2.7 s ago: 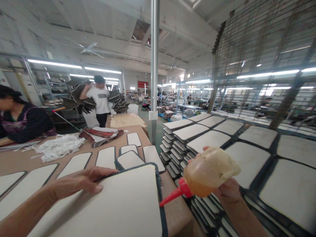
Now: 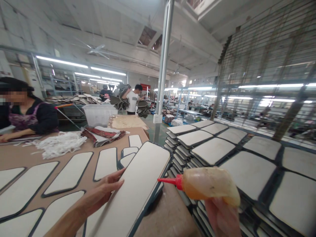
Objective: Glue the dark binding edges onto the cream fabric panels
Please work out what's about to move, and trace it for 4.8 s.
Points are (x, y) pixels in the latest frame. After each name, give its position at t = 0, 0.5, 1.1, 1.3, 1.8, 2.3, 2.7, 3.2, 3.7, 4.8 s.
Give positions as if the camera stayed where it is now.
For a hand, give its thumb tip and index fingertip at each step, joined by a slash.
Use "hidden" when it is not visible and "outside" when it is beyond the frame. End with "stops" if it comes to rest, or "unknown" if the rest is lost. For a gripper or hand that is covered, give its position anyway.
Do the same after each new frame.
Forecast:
glue squeeze bottle with red nozzle: (203, 184) (200, 186) (201, 189) (201, 189) (201, 193) (200, 193) (198, 194) (191, 208) (184, 158) (184, 179)
cream panel with dark edging: (133, 191) (134, 189) (137, 188) (139, 186) (141, 184) (141, 182) (139, 181) (135, 178) (139, 181) (139, 184)
left hand: (126, 180)/(128, 169) (129, 175)/(130, 165) (135, 168)/(134, 159) (137, 164)/(136, 156) (140, 160)/(139, 153) (140, 159)/(138, 152) (139, 158)/(138, 152) (133, 158)/(132, 153) (137, 163)/(135, 155) (133, 176)/(131, 161)
right hand: (214, 190)/(220, 170) (209, 193)/(212, 170) (210, 194)/(209, 172) (212, 195)/(213, 172) (209, 200)/(210, 176) (209, 199)/(210, 178) (205, 201)/(206, 177) (200, 220)/(198, 186) (191, 160)/(197, 151) (192, 183)/(195, 168)

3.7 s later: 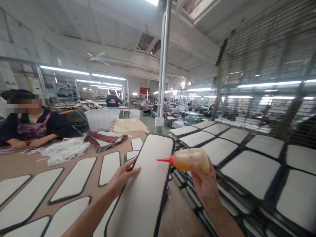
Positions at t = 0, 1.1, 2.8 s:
glue squeeze bottle with red nozzle: (188, 160) (189, 181) hidden
cream panel with dark edging: (145, 184) (147, 187) (116, 210)
left hand: (143, 167)/(140, 158) (139, 179)/(136, 164) (106, 212)/(100, 192)
right hand: (196, 162)/(200, 152) (198, 184)/(200, 169) unknown

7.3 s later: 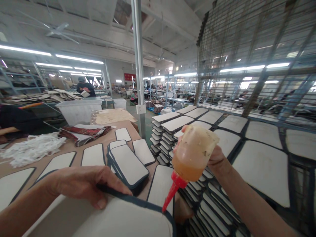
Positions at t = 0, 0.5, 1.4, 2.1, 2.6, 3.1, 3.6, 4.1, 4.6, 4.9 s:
glue squeeze bottle with red nozzle: (193, 154) (196, 159) (198, 160) (197, 168) (195, 171) (194, 172) (193, 171) (191, 166) (188, 164) (184, 164)
cream panel with dark edging: (104, 219) (102, 223) (99, 215) (90, 218) (85, 221) (82, 219) (86, 210) (105, 192) (109, 189) (110, 188)
left hand: (112, 188)/(119, 192) (107, 202)/(121, 190) (87, 202)/(112, 182) (85, 196)/(112, 179) (91, 186)/(113, 174) (93, 183)/(113, 171) (89, 179)/(105, 165) (97, 177)/(106, 163) (100, 177)/(107, 163) (100, 176)/(107, 163)
right hand: (206, 146)/(184, 129) (208, 148)/(185, 132) (210, 161)/(196, 136) (209, 165)/(195, 143) (209, 164)/(193, 145) (208, 162)/(194, 147) (199, 172)/(197, 150) (196, 171)/(203, 153) (193, 168)/(200, 153) (190, 168)/(197, 153)

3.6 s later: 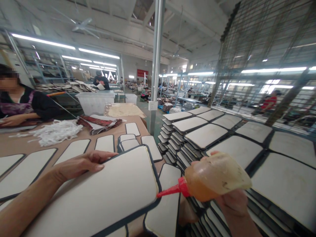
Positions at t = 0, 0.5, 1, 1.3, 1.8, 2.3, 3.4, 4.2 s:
glue squeeze bottle with red nozzle: (212, 178) (210, 172) (205, 169) (201, 168) (197, 170) (199, 176) (199, 188) (198, 194)
cream panel with dark edging: (101, 196) (118, 182) (122, 180) (122, 179) (122, 181) (123, 182) (122, 185) (125, 179)
left hand: (106, 167)/(119, 156) (112, 167)/(120, 154) (114, 167)/(120, 155) (114, 167)/(120, 155) (117, 165)/(121, 153) (120, 161)/(123, 149) (124, 154)/(126, 143) (124, 148)/(126, 139)
right hand: (221, 180)/(218, 155) (216, 178)/(224, 160) (212, 175)/(220, 160) (209, 174)/(216, 159) (204, 177)/(211, 160) (204, 181)/(214, 161) (204, 191)/(210, 170) (202, 202)/(201, 187)

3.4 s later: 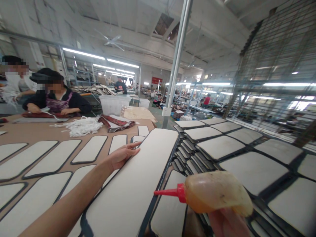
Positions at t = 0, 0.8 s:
right hand: (219, 196)/(225, 178) (216, 207)/(215, 193)

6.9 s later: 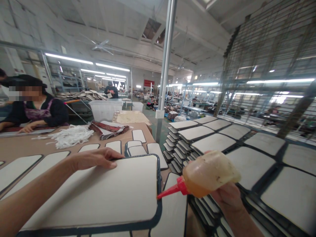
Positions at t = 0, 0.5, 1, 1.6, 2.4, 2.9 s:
glue squeeze bottle with red nozzle: (207, 174) (209, 179) (210, 178) (205, 175) (194, 176) (192, 183)
cream panel with dark edging: (99, 196) (97, 196) (102, 191) (121, 183) (126, 185) (128, 187)
left hand: (120, 166)/(133, 164) (118, 166)/(130, 165) (117, 164)/(125, 164) (124, 168)/(132, 164) (126, 169)/(132, 166) (129, 168)/(133, 165)
right hand: (215, 177)/(212, 154) (215, 183)/(210, 160) (219, 182)/(219, 162) (213, 179)/(221, 168) (202, 180)/(208, 168) (198, 189)/(202, 173)

